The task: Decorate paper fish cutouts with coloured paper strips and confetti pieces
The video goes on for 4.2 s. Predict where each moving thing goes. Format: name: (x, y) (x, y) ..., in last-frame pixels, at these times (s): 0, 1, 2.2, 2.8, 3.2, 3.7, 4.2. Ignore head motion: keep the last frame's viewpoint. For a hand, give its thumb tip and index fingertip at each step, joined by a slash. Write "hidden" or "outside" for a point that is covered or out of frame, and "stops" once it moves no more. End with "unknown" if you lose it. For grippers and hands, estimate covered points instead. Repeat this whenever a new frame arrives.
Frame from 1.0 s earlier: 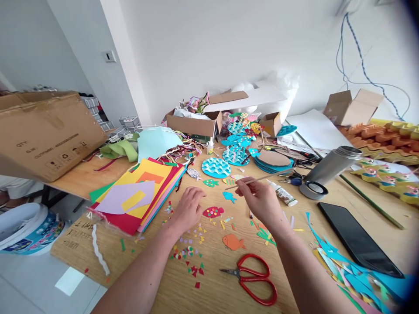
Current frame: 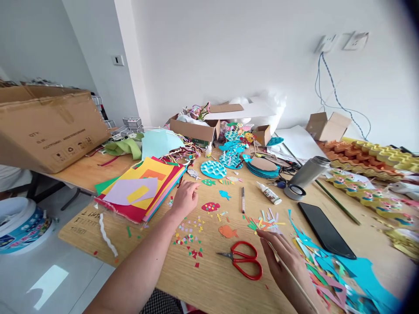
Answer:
thin wooden stick: (288, 271) (285, 285) (242, 222) (238, 220) stops
left hand: (192, 193)/(202, 187) (200, 202)/(209, 208) (202, 207)/(212, 206) (204, 206)/(205, 203) (204, 207)/(204, 206) stops
right hand: (262, 242)/(256, 232) (278, 283)/(273, 271) (235, 208)/(227, 204) stops

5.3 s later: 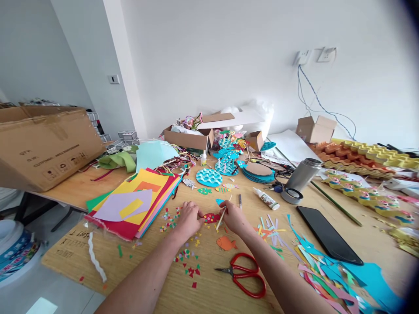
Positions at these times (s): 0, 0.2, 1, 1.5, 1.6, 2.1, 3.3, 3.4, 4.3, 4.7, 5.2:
thin wooden stick: (224, 213) (222, 212) (225, 210) (227, 209) (228, 209) (224, 216) (222, 216) (225, 212) (230, 212) (231, 210) (230, 222)
red dotted paper fish: (211, 218) (210, 218) (210, 211) (209, 208) (210, 209) (210, 211) (211, 210) (208, 209) (207, 206) (201, 202) (204, 211)
left hand: (203, 219)/(202, 217) (204, 219)/(202, 218) (202, 211)/(202, 208) (209, 208)/(209, 213) (209, 208)/(209, 214) (209, 210)/(209, 214) (209, 209)/(207, 213) (207, 208)/(205, 211) (205, 206)/(203, 210) (199, 203)/(197, 207) (201, 210)/(201, 214)
right hand: (224, 212)/(219, 209) (222, 212)/(218, 209) (215, 207)/(220, 201) (216, 206)/(221, 199) (216, 205)/(220, 200) (211, 211)/(216, 204) (209, 212)/(214, 206) (214, 207)/(216, 203) (219, 202)/(220, 200) (230, 206)/(224, 204) (262, 200)/(265, 197)

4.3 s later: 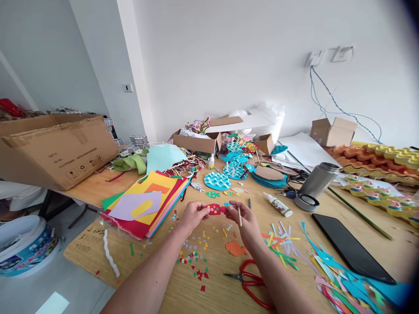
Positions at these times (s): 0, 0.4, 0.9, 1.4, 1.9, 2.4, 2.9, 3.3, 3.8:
thin wooden stick: (240, 215) (241, 214) (239, 227) stops
red dotted paper fish: (215, 209) (210, 205) (212, 213) (210, 218) stops
white glue bottle: (279, 205) (279, 205) (276, 203) (268, 181) (229, 195) (222, 204) stops
left hand: (213, 209)/(212, 213) (207, 206)/(205, 210) (210, 213)/(209, 217) (202, 214)/(203, 214) (202, 215)/(210, 217) (206, 219)/(214, 223) stops
right hand: (228, 205)/(229, 204) (239, 210)/(233, 208) (274, 206)/(277, 203) (271, 182)/(272, 179) (229, 191)/(232, 197) (218, 206)/(222, 208) stops

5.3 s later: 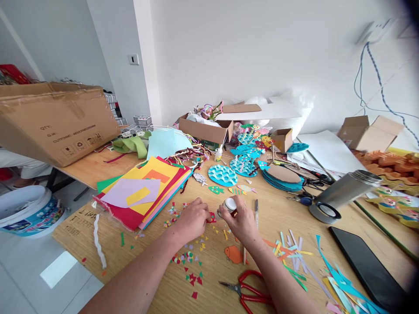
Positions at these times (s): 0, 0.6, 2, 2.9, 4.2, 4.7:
thin wooden stick: (244, 234) (244, 234) (244, 234) (244, 234) (264, 209) (245, 196)
white glue bottle: (228, 206) (228, 204) (230, 203) hidden (268, 226) (268, 226)
left hand: (205, 218)/(212, 223) (205, 218)/(211, 223) (205, 219)/(212, 223) (201, 212)/(209, 218) (197, 206)/(200, 204) (190, 191)/(193, 185)

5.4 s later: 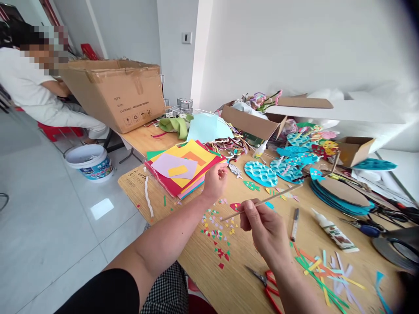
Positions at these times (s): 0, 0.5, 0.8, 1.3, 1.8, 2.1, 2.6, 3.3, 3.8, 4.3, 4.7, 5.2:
thin wooden stick: (262, 201) (273, 202) (262, 203) (313, 199) (344, 200) (297, 200) (246, 205) (237, 208) (251, 203) (238, 206) (286, 194) (280, 196)
left hand: (225, 173)/(229, 166) (221, 167)/(223, 161) (219, 166)/(221, 160) (217, 162)/(217, 158) (217, 159)/(217, 158) (218, 159)/(217, 158) (219, 159)/(219, 158) (221, 160)/(221, 159) (224, 162)/(223, 161) (225, 162)/(224, 162) (227, 168)/(228, 164) (238, 201)/(245, 207)
right hand: (247, 202)/(240, 213) (254, 200)/(244, 210) (246, 202)/(239, 214) (288, 193)/(276, 202) (309, 193)/(292, 201) (266, 199)/(257, 206) (233, 208)/(229, 217) (228, 209)/(225, 217) (240, 203)/(236, 215) (229, 207)/(227, 219) (265, 194)/(257, 202) (268, 194)/(262, 203)

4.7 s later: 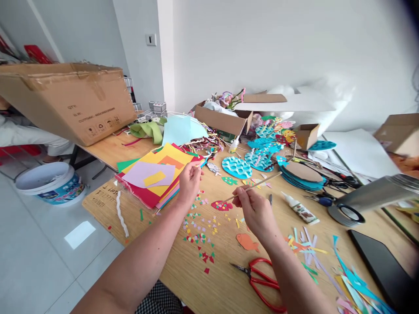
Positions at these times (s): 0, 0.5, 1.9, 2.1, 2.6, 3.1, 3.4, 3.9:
thin wooden stick: (251, 188) (248, 189) stops
left hand: (201, 169)/(203, 165) (217, 200)/(224, 204) (218, 202)/(221, 208) (218, 202)/(221, 208) (218, 203)/(221, 207) (217, 203)/(221, 208) (217, 203)/(224, 206) (220, 205)/(224, 208)

